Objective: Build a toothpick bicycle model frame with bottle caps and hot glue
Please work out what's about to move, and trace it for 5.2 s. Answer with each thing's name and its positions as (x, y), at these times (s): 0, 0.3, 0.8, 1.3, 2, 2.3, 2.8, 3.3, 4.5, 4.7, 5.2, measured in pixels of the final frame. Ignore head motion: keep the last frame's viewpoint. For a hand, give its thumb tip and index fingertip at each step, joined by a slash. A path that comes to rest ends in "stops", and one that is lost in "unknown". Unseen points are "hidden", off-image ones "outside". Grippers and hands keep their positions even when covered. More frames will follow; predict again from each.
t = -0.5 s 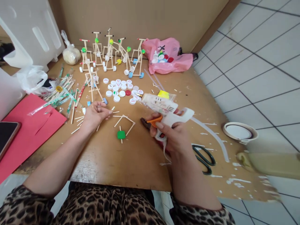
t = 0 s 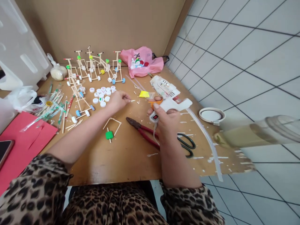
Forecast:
white hot glue gun: (168, 94) (168, 93) (159, 99) (147, 102) (138, 105) (139, 105) (132, 120) (134, 125) stops
green bottle cap wheel with axle: (109, 135) (109, 135) (109, 135) (109, 135) (109, 135) (108, 136) (105, 129) stops
U-shaped wooden stick frame: (115, 121) (115, 121) (114, 120) (117, 120) (102, 120) (99, 117) stops
short wooden stick: (132, 101) (124, 100) hidden hidden hidden hidden (141, 107) stops
left hand: (129, 102)/(130, 102) (125, 103)/(128, 102) (105, 119)/(107, 119) (112, 117)/(115, 120) (100, 125)/(109, 122) (109, 138)/(116, 136) (105, 132)/(106, 126) (105, 132)/(107, 128) stops
right hand: (152, 103)/(153, 98) (152, 103)/(153, 98) (150, 112)/(141, 102) (139, 114)/(138, 108) (132, 115)/(131, 111) (132, 116)/(131, 111) (131, 131)/(128, 127) (131, 132)/(129, 129) unknown

